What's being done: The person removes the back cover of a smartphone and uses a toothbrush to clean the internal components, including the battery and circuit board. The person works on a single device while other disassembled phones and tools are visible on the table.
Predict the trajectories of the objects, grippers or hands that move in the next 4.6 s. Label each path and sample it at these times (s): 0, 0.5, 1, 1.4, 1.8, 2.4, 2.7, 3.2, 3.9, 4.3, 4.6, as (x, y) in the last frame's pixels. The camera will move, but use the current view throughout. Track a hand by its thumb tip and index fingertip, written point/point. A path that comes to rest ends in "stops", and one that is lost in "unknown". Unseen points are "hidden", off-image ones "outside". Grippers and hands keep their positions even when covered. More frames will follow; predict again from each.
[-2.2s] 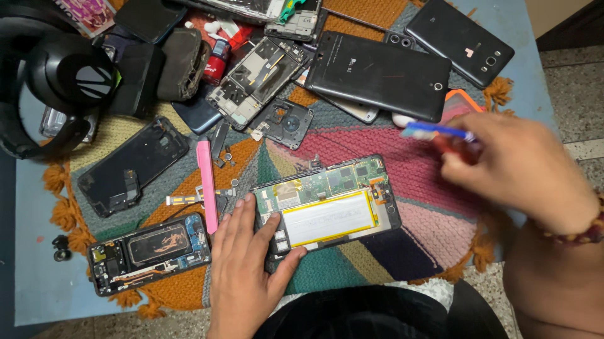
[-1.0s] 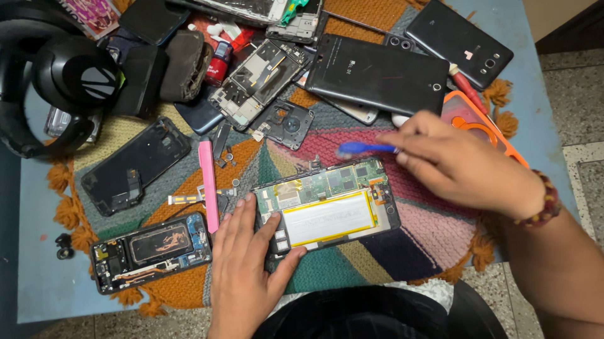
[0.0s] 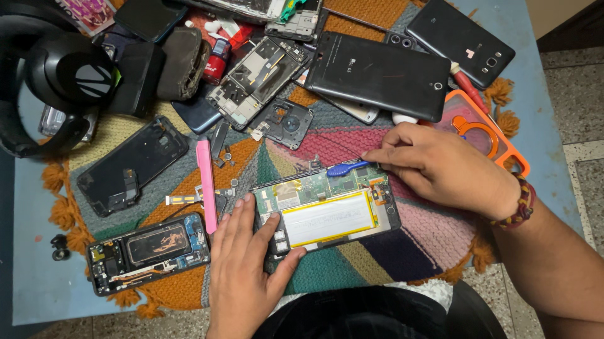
right hand: (398, 171)/(366, 158) (396, 170)/(366, 158) (393, 170)/(365, 157) (392, 170)/(366, 158) (394, 170)/(365, 158) (399, 171)/(368, 160) (391, 177)/(358, 164) (406, 169)/(372, 159) (388, 178)/(355, 163) (396, 181)/(366, 163) (396, 179)/(367, 161)

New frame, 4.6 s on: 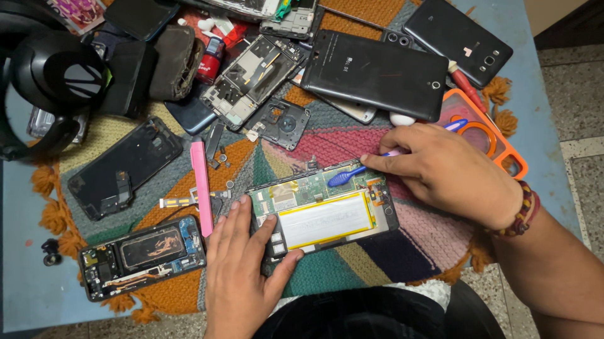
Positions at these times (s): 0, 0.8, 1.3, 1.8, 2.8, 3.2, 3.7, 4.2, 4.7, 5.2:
blue toothbrush: (393, 153) (393, 152) (393, 153) (393, 153) (388, 156) (380, 159) stops
right hand: (393, 178)/(364, 161) (394, 174)/(363, 160) (393, 176)/(363, 160) (393, 177)/(364, 160) (389, 178)/(359, 162) (382, 179)/(349, 164) (378, 179)/(343, 166) (382, 180)/(346, 166) stops

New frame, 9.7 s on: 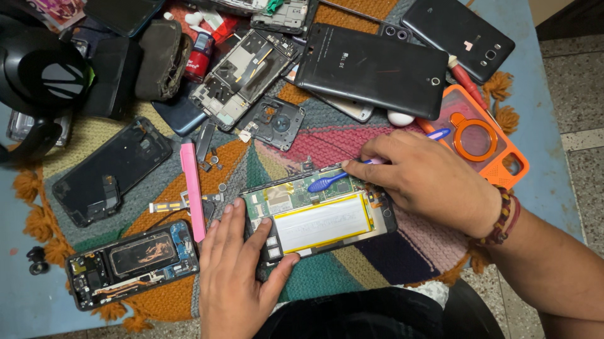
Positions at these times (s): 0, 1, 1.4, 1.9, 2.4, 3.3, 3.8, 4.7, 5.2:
blue toothbrush: (376, 161) (375, 161) (388, 157) (389, 160) (384, 174) (381, 167) (376, 160) (370, 163) (377, 162)
right hand: (380, 184)/(345, 167) (379, 184)/(346, 167) (385, 183)/(347, 163) (394, 184)/(357, 166) (415, 187)/(384, 171) (405, 184)/(372, 170) (410, 175)/(372, 165) (404, 178)/(370, 167) (410, 173)/(376, 164)

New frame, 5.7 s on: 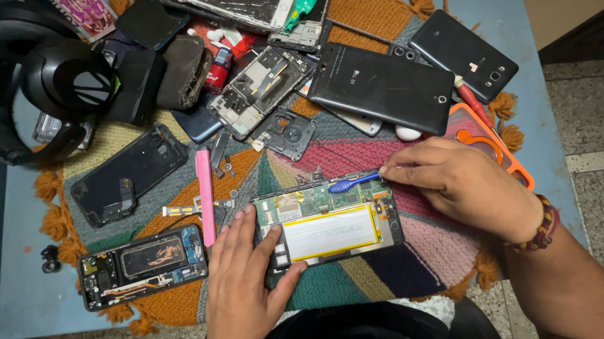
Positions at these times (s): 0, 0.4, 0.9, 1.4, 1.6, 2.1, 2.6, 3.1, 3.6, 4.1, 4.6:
right hand: (417, 183)/(386, 172) (416, 183)/(387, 172) (414, 184)/(387, 172) (415, 184)/(387, 173) (416, 185)/(388, 173) (412, 185)/(385, 175) (412, 186)/(385, 175) (412, 187)/(385, 176) (412, 187)/(385, 175) (407, 192)/(382, 177) (406, 195)/(380, 179)

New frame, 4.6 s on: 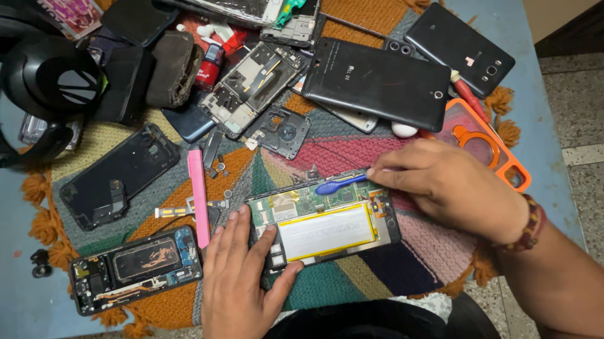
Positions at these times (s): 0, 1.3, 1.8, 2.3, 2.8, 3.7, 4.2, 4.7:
blue toothbrush: (377, 174) (391, 169) (384, 168) (371, 172) (363, 176) (365, 175) (369, 171) (376, 171)
right hand: (401, 191)/(375, 175) (422, 182)/(385, 171) (409, 182)/(374, 170) (401, 191)/(370, 177) (393, 194)/(362, 179) (393, 195)/(363, 178) (398, 191)/(367, 175) (399, 189)/(372, 173)

